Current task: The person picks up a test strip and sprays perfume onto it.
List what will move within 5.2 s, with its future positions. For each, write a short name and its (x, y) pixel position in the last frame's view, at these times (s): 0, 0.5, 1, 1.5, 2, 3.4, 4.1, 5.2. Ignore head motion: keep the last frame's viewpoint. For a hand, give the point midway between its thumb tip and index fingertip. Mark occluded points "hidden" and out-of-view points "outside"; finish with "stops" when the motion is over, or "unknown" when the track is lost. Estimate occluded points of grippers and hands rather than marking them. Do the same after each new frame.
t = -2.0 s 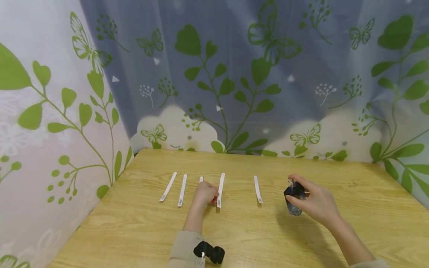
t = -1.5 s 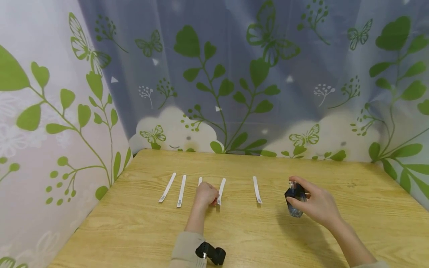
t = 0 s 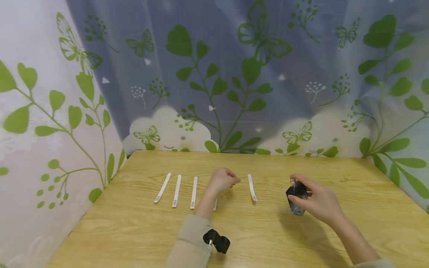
white paper test strip: (252, 188) (252, 188) (252, 188) (252, 188) (253, 185) (255, 181) (256, 178) (258, 187)
dark glass perfume bottle: (296, 197) (299, 198) (298, 199) (299, 198) (299, 199) (296, 198) (294, 192) (289, 191)
left hand: (237, 177) (251, 178) (253, 180) (252, 185) (248, 188) (250, 180) (252, 177) (254, 186)
right hand: (286, 183) (287, 184) (287, 184) (288, 184) (288, 184) (284, 183) (283, 178) (279, 177)

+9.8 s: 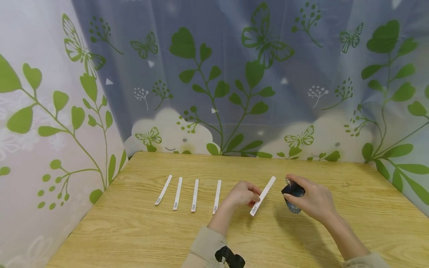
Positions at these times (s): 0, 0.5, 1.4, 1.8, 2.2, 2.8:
white paper test strip: (263, 196) (261, 195) (250, 187) (247, 189) (246, 193) (245, 196)
dark glass perfume bottle: (293, 196) (295, 193) (300, 192) (299, 194) (305, 196) (305, 198)
left hand: (259, 194) (257, 193) (247, 187) (245, 188) (244, 192) (242, 195)
right hand: (282, 183) (285, 179) (298, 178) (297, 180) (302, 184) (301, 186)

